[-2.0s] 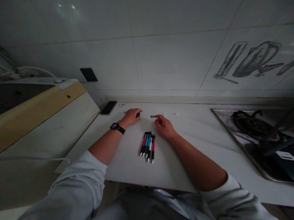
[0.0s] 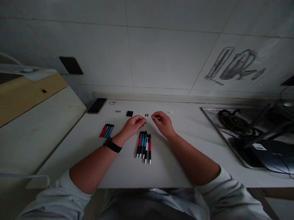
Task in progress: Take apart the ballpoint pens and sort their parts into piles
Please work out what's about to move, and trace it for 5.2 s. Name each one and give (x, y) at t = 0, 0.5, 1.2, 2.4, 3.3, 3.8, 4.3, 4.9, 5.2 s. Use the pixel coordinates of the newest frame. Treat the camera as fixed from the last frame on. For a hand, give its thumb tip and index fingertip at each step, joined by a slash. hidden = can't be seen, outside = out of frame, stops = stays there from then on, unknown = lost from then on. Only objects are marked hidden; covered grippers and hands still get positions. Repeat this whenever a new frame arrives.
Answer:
red ballpoint pen (barrel): (150, 147) (150, 147) (150, 147) (151, 148) (152, 127) (154, 124) (152, 123) (143, 120) (145, 121)
black pen grip section: (150, 156) (150, 156) (150, 156) (147, 156) hidden hidden hidden (153, 121) (152, 121)
small white plastic pen part: (152, 117) (173, 112) (173, 112) (169, 112) (169, 112) (169, 112) (169, 112) hidden hidden
left hand: (146, 121)/(145, 122) (144, 122)/(144, 124) (144, 123)/(145, 125) (143, 122)/(144, 121) (147, 131)/(147, 131) (150, 138)/(150, 134) (147, 132)/(146, 129) (141, 120)/(141, 118) (142, 123)/(142, 121)
right hand: (153, 116)/(153, 116) (176, 112)/(175, 112) (175, 113)/(174, 112) (155, 142)/(155, 144) (154, 129)/(151, 122) (154, 126)/(152, 122) (153, 124)/(150, 122) (153, 121)/(151, 121) (153, 120)/(153, 124)

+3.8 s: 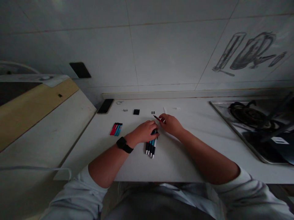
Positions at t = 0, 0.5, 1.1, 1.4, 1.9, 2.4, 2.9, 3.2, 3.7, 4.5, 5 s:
red ballpoint pen (barrel): (161, 121) (159, 120) (150, 117) (152, 118) (152, 119) (151, 118) (151, 119) (151, 119) (152, 120) (146, 117) (144, 122)
left hand: (158, 135)/(157, 131) (154, 129)/(154, 126) (147, 118)/(148, 116) (149, 120)/(149, 118) (148, 120)/(150, 121) (148, 119)/(148, 119) (148, 120)/(148, 119) (148, 120)/(149, 119) (149, 121)/(149, 120) (144, 118)/(145, 117) (140, 120)/(144, 119)

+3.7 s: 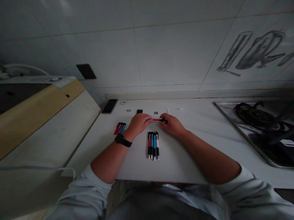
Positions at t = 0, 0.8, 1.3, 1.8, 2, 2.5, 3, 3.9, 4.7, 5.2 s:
red ballpoint pen (barrel): (155, 120) (149, 117) (147, 122) (136, 113) (128, 122) (125, 130) stops
black pen grip section: (163, 120) (166, 119) (166, 121) (166, 120) (166, 120) (166, 120) (166, 121) (153, 122) (147, 122) (146, 121)
thin white ink refill: hidden (158, 119) (158, 121) (158, 120) (158, 120) (158, 120) (158, 119) (160, 118) (174, 105) (171, 113)
left hand: (152, 121)/(152, 120) (147, 118)/(148, 117) (143, 120)/(147, 119) (132, 112)/(129, 109) (130, 115)/(130, 114) (128, 124)/(129, 124) (126, 125)/(127, 125) (156, 124)/(155, 120) (150, 122)/(152, 122) (150, 121)/(151, 121)
right hand: (161, 122)/(160, 120) (164, 120)/(162, 120) (164, 121)/(162, 121) (164, 121)/(163, 121) (164, 121)/(162, 121) (164, 121)/(162, 121) (163, 121)/(161, 121) (157, 120)/(158, 121) (172, 108)/(173, 107) (173, 112)/(173, 111)

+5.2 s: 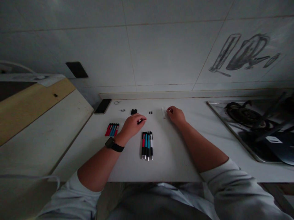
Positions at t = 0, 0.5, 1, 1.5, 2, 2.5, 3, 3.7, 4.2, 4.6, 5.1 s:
left hand: (144, 121)/(146, 120) (143, 120)/(145, 120) (144, 120)/(145, 120) (144, 121)/(145, 121) (144, 121)/(145, 121) (144, 122)/(145, 121) (143, 122)/(145, 121) (143, 121)/(144, 121) (141, 120)/(142, 119) (141, 120)/(142, 119) (139, 118)/(140, 117)
right hand: (168, 112)/(168, 111) (168, 114)/(163, 111) (169, 115)/(164, 109) (169, 114)/(165, 111) (170, 115)/(165, 111) (171, 115)/(167, 111) (168, 115)/(166, 113) (167, 115)/(165, 113) (167, 115)/(166, 114) (167, 115)/(166, 113) (148, 121)/(145, 121)

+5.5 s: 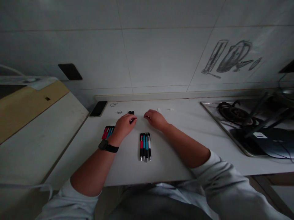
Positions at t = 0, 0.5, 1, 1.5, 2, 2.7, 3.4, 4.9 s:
black pen grip section: (132, 120) (134, 122) (134, 122) (134, 122) (136, 121) (136, 120) (136, 122) (140, 122)
small white plastic pen part: (144, 117) (177, 107) (174, 109) (174, 109) (169, 109) stops
left hand: (135, 120)/(137, 119) (137, 121)/(138, 121) (137, 122)/(139, 122) (138, 122)/(139, 122) (139, 121)/(141, 120) (139, 121)/(140, 116) (139, 121)/(140, 116) (142, 123)/(144, 116)
right hand: (147, 117)/(145, 118) (179, 106)/(177, 106) (176, 109)/(174, 109) (176, 110)/(174, 109) (151, 115)/(150, 115) (152, 110)/(151, 111) (152, 112)/(151, 112) (147, 120)/(147, 122)

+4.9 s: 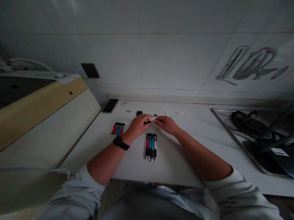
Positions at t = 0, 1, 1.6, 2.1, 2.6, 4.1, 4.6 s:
black pen grip section: (147, 123) (155, 121) (155, 121) (154, 121) stops
left hand: (150, 124)/(152, 117) (152, 123)/(151, 122) (151, 121)/(151, 123) (151, 120)/(149, 125) stops

